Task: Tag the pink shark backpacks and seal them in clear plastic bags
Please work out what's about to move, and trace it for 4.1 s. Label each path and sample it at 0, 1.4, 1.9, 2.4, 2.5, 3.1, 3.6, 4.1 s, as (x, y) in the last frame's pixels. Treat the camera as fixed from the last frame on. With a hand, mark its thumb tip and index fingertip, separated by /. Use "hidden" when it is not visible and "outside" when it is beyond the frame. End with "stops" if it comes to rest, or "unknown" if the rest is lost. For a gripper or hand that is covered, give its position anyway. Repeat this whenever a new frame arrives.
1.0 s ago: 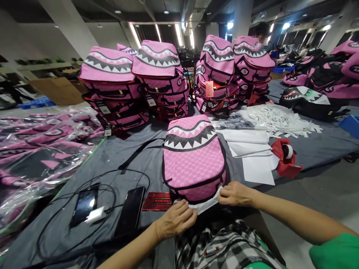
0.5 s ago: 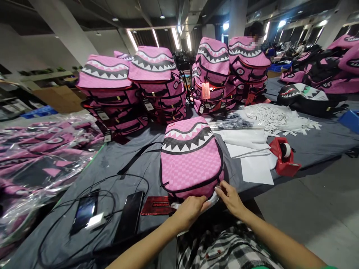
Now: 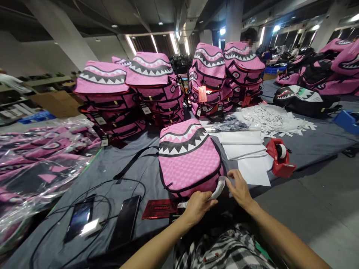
white paper handle wrap: (218, 190) hidden hidden (227, 175) (227, 175) (226, 179) (227, 177) (228, 176)

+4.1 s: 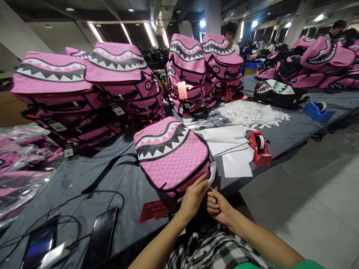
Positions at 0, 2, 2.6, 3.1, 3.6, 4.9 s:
pink shark backpack: (173, 157) (159, 177) (164, 166) (164, 167) (165, 164) (163, 163)
white paper handle wrap: (212, 173) (143, 218) stops
white tissue paper sheet: (237, 164) (235, 163) (237, 164) (232, 206) (211, 202) (201, 213)
left hand: (207, 187)/(211, 182) (173, 215)/(169, 205) (180, 195)/(175, 181) (225, 194)/(225, 189) (187, 211)/(184, 204) (187, 205)/(184, 204)
right hand: (207, 194)/(208, 194) (232, 168)/(235, 168) (239, 148)/(238, 152) (229, 193)/(229, 183) (210, 190)/(208, 192) (183, 197)/(188, 195)

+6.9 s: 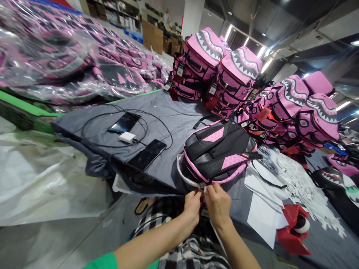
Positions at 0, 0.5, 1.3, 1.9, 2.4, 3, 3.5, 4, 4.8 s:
white tissue paper sheet: (205, 193) (237, 236) (230, 226) (215, 214) (216, 218) (214, 216) (216, 220) stops
left hand: (206, 189)/(204, 191) (207, 191)/(206, 191) (209, 191)/(209, 192) (212, 192)/(212, 188) (214, 195)/(208, 193) (213, 195)/(207, 192) (215, 196)/(208, 195) (215, 196)/(212, 194) (213, 192)/(211, 191)
right hand: (210, 186)/(208, 192) (211, 196)/(207, 191) (205, 194)/(206, 195) (212, 188)/(210, 190) (305, 235)/(299, 236) (304, 239)/(301, 245) (270, 223)/(267, 234) (211, 189)/(213, 192) (212, 194)/(212, 190)

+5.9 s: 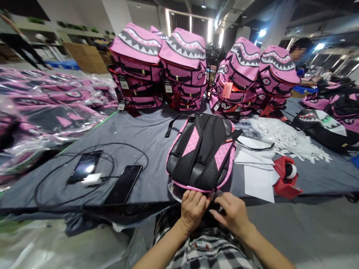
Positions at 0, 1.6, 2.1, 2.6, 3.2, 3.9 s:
pink shark backpack: (202, 155) hidden (185, 141) (190, 159) (195, 165) (200, 165)

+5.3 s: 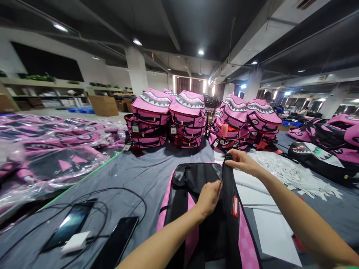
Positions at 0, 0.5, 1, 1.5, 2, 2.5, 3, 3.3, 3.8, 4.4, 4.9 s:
pink shark backpack: (205, 218) (204, 209) (203, 217) (205, 241) (202, 218) (199, 210) (198, 210) (195, 200) (197, 206) (199, 218) (197, 216)
right hand: (223, 162)/(225, 160) (206, 173)/(208, 164) (210, 182)/(210, 173) (209, 187)/(209, 181) (207, 177)/(208, 174) (209, 171)/(210, 166) (198, 210)/(195, 197) (198, 205)/(195, 195) (201, 247)/(199, 242) (196, 226)/(194, 221) (207, 195)/(205, 185)

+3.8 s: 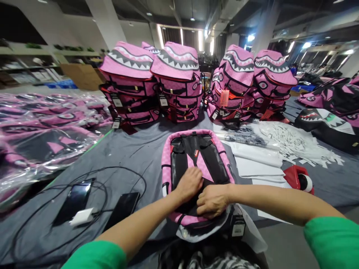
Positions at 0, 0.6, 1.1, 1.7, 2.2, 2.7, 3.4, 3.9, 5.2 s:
pink shark backpack: (196, 179) (199, 189) (197, 187) (196, 175) (197, 177) (202, 197) (205, 200) (204, 188) (204, 188)
clear plastic bag: hidden hidden hidden (248, 136) (234, 133) (217, 149) (220, 160) (204, 173) (194, 131)
left hand: (204, 180)/(206, 175) (199, 187)/(201, 172) (212, 174)/(208, 158) (205, 175)/(209, 159) (207, 174)/(209, 159) (206, 171)/(210, 166) (190, 197)/(188, 192) (171, 198)/(180, 186) (164, 134)/(164, 140)
right hand: (201, 215)/(199, 210) (196, 197)/(193, 193) (206, 169)/(204, 160) (232, 142)/(231, 143) (242, 121)/(241, 124) (214, 160)/(212, 163) (221, 154)/(220, 160) (229, 172)/(226, 171) (222, 134)/(224, 136)

